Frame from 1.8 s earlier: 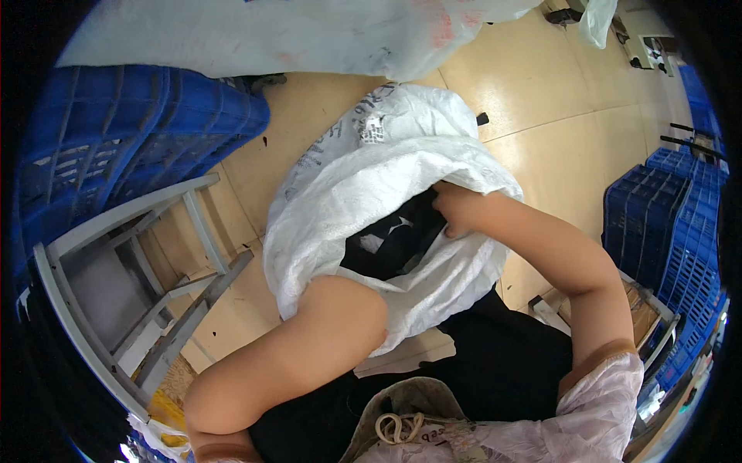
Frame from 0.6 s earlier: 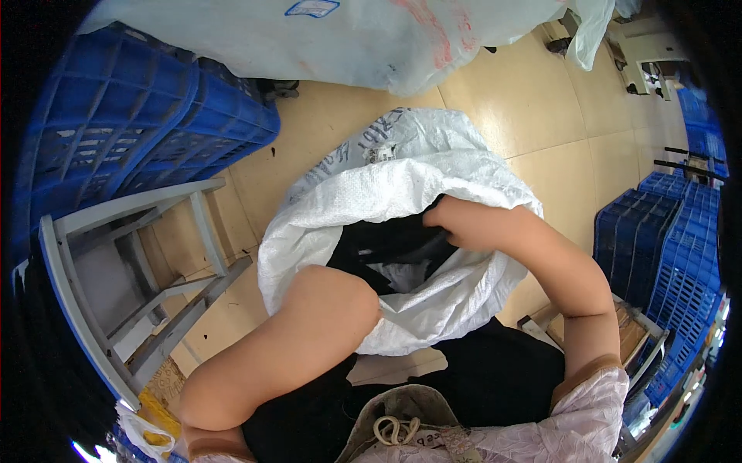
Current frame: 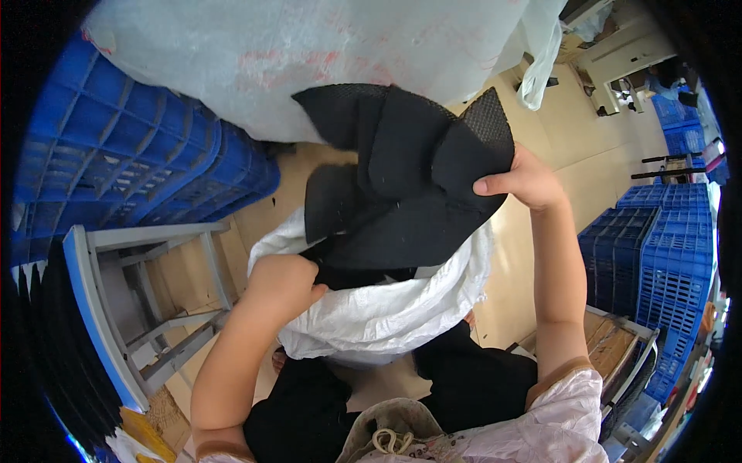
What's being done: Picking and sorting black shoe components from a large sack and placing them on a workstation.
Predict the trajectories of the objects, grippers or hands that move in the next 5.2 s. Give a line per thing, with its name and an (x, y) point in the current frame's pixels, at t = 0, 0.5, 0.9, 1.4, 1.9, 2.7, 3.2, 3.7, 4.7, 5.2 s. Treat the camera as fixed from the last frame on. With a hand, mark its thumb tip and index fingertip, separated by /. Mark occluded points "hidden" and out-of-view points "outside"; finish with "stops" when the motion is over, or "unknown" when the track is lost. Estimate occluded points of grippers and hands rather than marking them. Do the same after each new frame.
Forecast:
white woven sack: (383, 303) (292, 262) stops
stack of black shoe pieces: (406, 185) (335, 183) (331, 196) (357, 228) (348, 225) (340, 236) (362, 244) (363, 245) (399, 243) (403, 241)
left hand: (322, 289)/(301, 285) (377, 292)/(376, 239) (345, 258)/(347, 236) (373, 289)/(363, 243) (352, 271)/(352, 236) (351, 259)/(346, 217) (355, 274)/(338, 206) (366, 253)/(349, 220) (397, 287)/(391, 248) (407, 298)/(394, 250)
right hand: (480, 189)/(465, 156) (390, 287)/(374, 231) (363, 264)/(357, 225) (386, 196)/(386, 205) (377, 246)/(388, 241) (364, 270)/(355, 233) (360, 264)/(348, 242) (368, 260)/(349, 241) (401, 236)/(382, 239) (407, 242)/(363, 233)

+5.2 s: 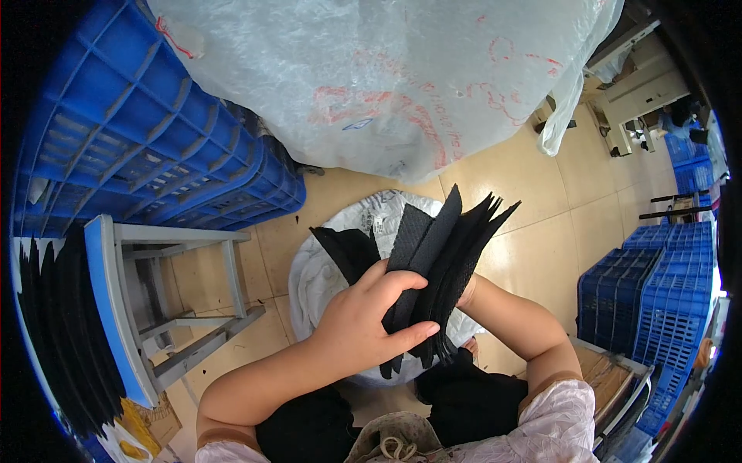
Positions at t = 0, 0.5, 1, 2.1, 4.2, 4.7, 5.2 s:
white woven sack: (325, 284) (325, 284) (325, 284) (325, 284) (325, 284) (399, 269) (405, 267)
stack of black shoe pieces: (427, 273) (426, 273) (427, 273) (411, 261) hidden hidden hidden
left hand: (429, 325)/(420, 282) (427, 330)/(416, 295) (418, 328)/(418, 306) (416, 310)/(387, 242) unknown
right hand: (429, 274)/(388, 262) (425, 275)/(383, 261) (427, 293)/(390, 276) (410, 292)/(382, 259) (435, 217)/(424, 214) (438, 315)/(438, 307) (441, 290)/(436, 245)

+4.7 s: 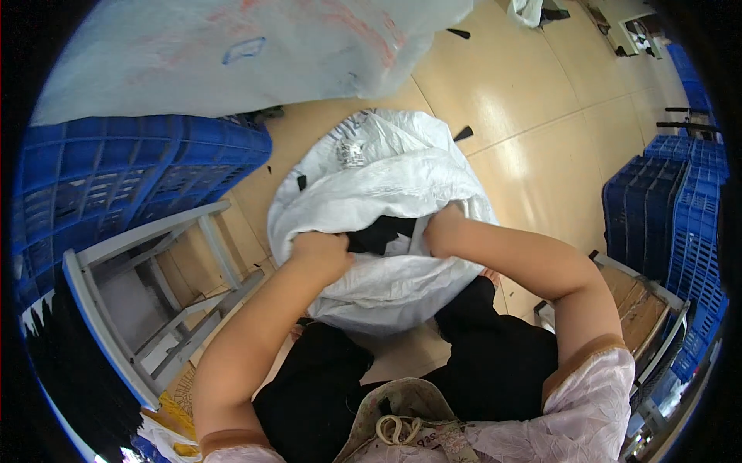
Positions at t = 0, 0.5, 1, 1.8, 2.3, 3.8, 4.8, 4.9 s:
white woven sack: (380, 214) (377, 215) (346, 230) (349, 240) (341, 235) (350, 216) (325, 253) (329, 250)
stack of black shoe pieces: hidden (349, 280) (349, 280) (349, 280) (348, 306) (347, 306) (358, 288) (359, 285)
left hand: (349, 271)/(346, 244) (313, 324)/(315, 285) (298, 327)/(276, 298) (377, 381)/(345, 360) (368, 386)/(326, 363) (372, 369)/(328, 353) (351, 323)/(337, 295) (356, 320)/(350, 287)
right hand: (437, 257)/(437, 247) (428, 233)/(415, 181) (421, 324)/(383, 332) (384, 290)/(379, 279) (356, 298)/(356, 279) (358, 304)/(356, 279) (382, 274)/(379, 250) (373, 278)/(375, 255)

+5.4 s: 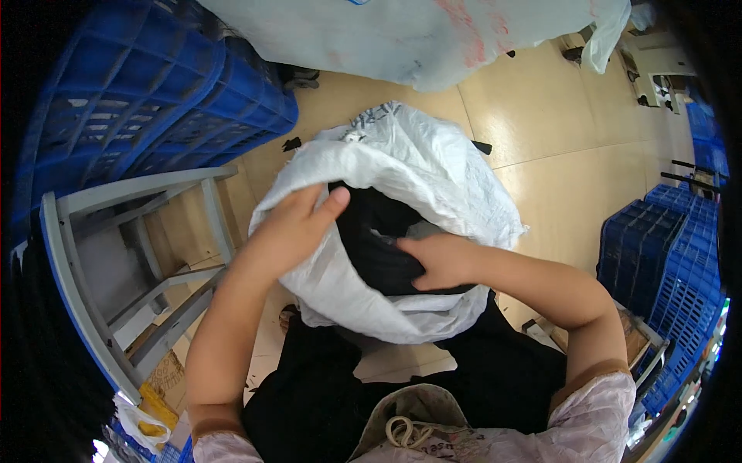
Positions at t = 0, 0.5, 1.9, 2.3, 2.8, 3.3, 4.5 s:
white woven sack: (400, 197) (407, 176) (429, 146) stops
stack of black shoe pieces: (385, 245) (409, 221) (435, 265) (431, 253) (404, 207) (384, 198) (403, 167)
left hand: (348, 194)/(338, 179) (342, 280)/(321, 229) (300, 164)/(375, 183) (403, 253)/(410, 189) (354, 221)/(348, 167) (367, 215)/(348, 177) (327, 220)/(321, 192)
right hand: (421, 285)/(401, 249) (483, 244)/(453, 203) (521, 254)/(467, 215) (467, 212)/(429, 171) (418, 158)/(420, 143) (391, 213)/(408, 176) (486, 146)/(458, 103)

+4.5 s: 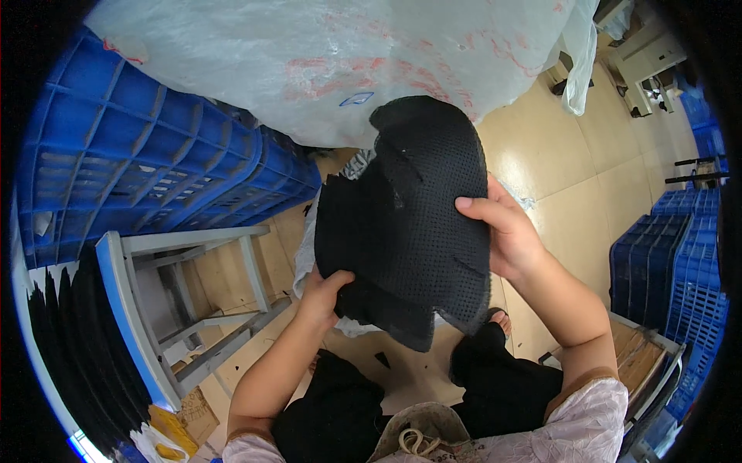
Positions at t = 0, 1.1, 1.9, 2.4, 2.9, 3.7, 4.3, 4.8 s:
stack of black shoe pieces: (406, 226) (369, 250) (367, 231) (365, 229) (444, 235) (430, 237) (441, 237) (438, 240)
left hand: (350, 271)/(345, 248) (356, 304)/(356, 266) (338, 298)/(329, 250) (333, 279)/(312, 237) (405, 295)/(396, 238) (395, 309)/(383, 254) (391, 298)/(379, 245) (407, 306)/(393, 254)
right hand: (460, 205)/(440, 174) (435, 265)/(396, 259) (426, 266)/(446, 183) (423, 266)/(414, 212) (448, 236)/(419, 238) (453, 236)/(424, 235) (453, 237)/(425, 233) (447, 238)/(424, 236)

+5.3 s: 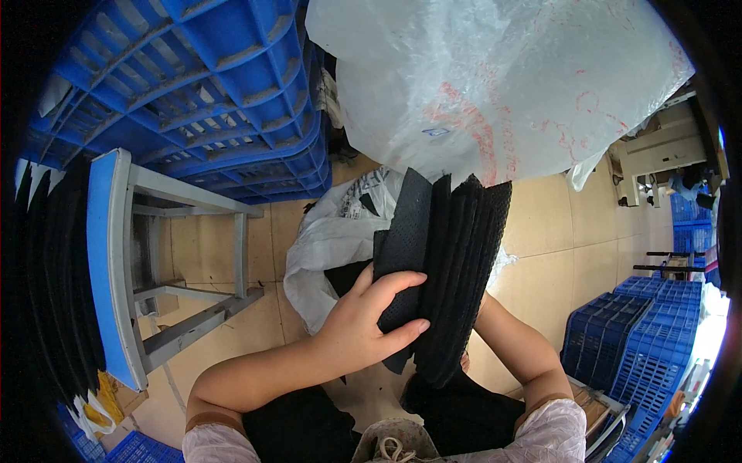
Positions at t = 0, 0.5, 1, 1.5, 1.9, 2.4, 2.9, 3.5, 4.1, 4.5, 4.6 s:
left hand: (423, 325)/(419, 276) (423, 329)/(419, 279) (406, 318)/(415, 278) (417, 324)/(417, 287) (416, 323)/(421, 285) (428, 335)/(418, 285) (411, 321)/(413, 278) (427, 344)/(417, 294) (413, 325)/(421, 293) (429, 348)/(419, 298) (429, 348)/(419, 297)

